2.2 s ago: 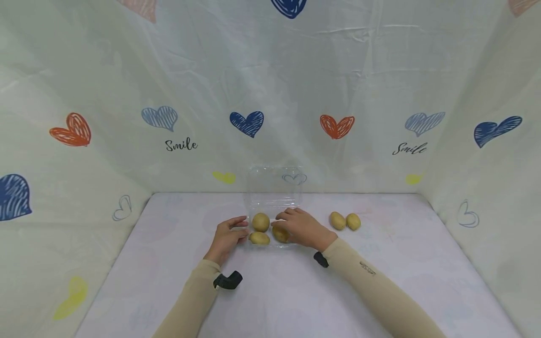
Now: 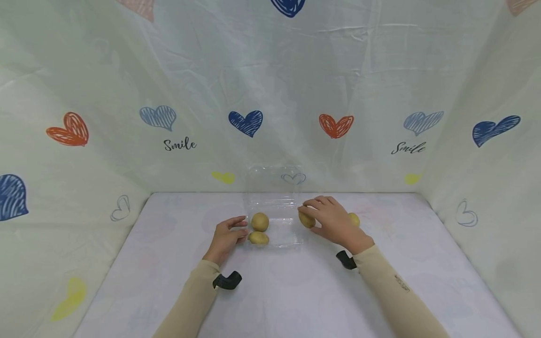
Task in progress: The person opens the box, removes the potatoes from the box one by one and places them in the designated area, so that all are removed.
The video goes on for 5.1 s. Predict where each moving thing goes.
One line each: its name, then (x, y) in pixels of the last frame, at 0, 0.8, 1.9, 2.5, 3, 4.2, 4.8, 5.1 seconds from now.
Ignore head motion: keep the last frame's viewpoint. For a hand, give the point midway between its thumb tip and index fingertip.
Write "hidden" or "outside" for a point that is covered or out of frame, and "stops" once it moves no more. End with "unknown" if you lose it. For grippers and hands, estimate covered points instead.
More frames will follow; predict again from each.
brownish oblong potato: (306, 218) (337, 219) (367, 217) stops
right hand: (303, 222) (335, 222) (367, 220) (368, 224) (366, 223) (316, 220) (282, 229) (273, 231)

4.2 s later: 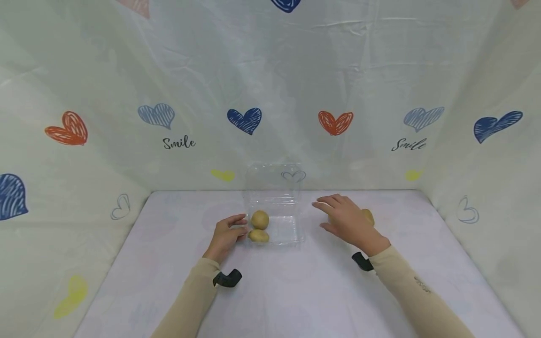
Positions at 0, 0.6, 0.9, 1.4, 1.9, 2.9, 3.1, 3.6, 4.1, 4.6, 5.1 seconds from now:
yellow oval potato: (259, 236) (259, 236) (259, 236) (259, 236) (259, 236) (260, 237) (260, 238) (262, 237) (266, 238) (270, 237) (280, 228)
right hand: (316, 218) (282, 227) (273, 229) (264, 236) (258, 238) (254, 242) (255, 242) (256, 239) (260, 239) (264, 237) (277, 230)

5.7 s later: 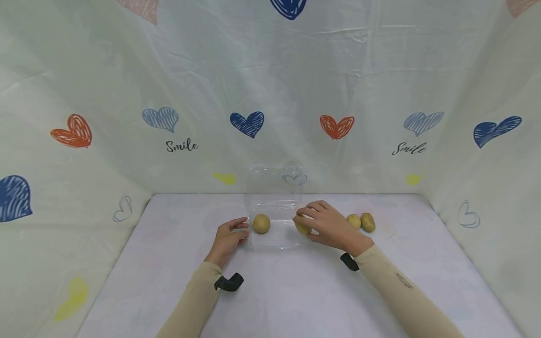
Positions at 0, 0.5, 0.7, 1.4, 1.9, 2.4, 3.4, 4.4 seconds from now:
yellow oval potato: (303, 226) (324, 225) (332, 228) (345, 241) (345, 244) (344, 244) (339, 242) hidden
right hand: (299, 231) (321, 230) (329, 231) (343, 244) (342, 247) (341, 246) (340, 243) (314, 230)

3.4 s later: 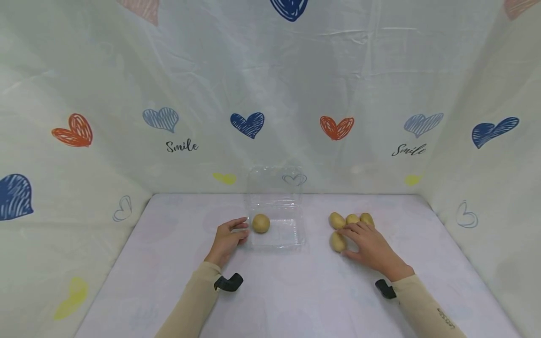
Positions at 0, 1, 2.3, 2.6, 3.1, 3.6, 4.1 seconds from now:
right hand: (339, 244) (313, 230) (267, 225) (262, 225) (258, 229) stops

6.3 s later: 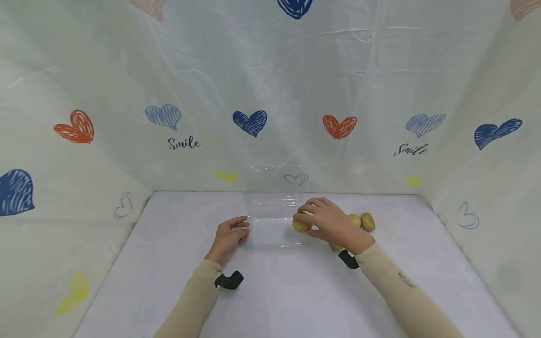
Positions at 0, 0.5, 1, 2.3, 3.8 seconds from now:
round yellow potato: (302, 223) (326, 225) (349, 230) (359, 240) (357, 239)
right hand: (298, 229) (324, 231) (348, 234) (357, 244) (357, 244)

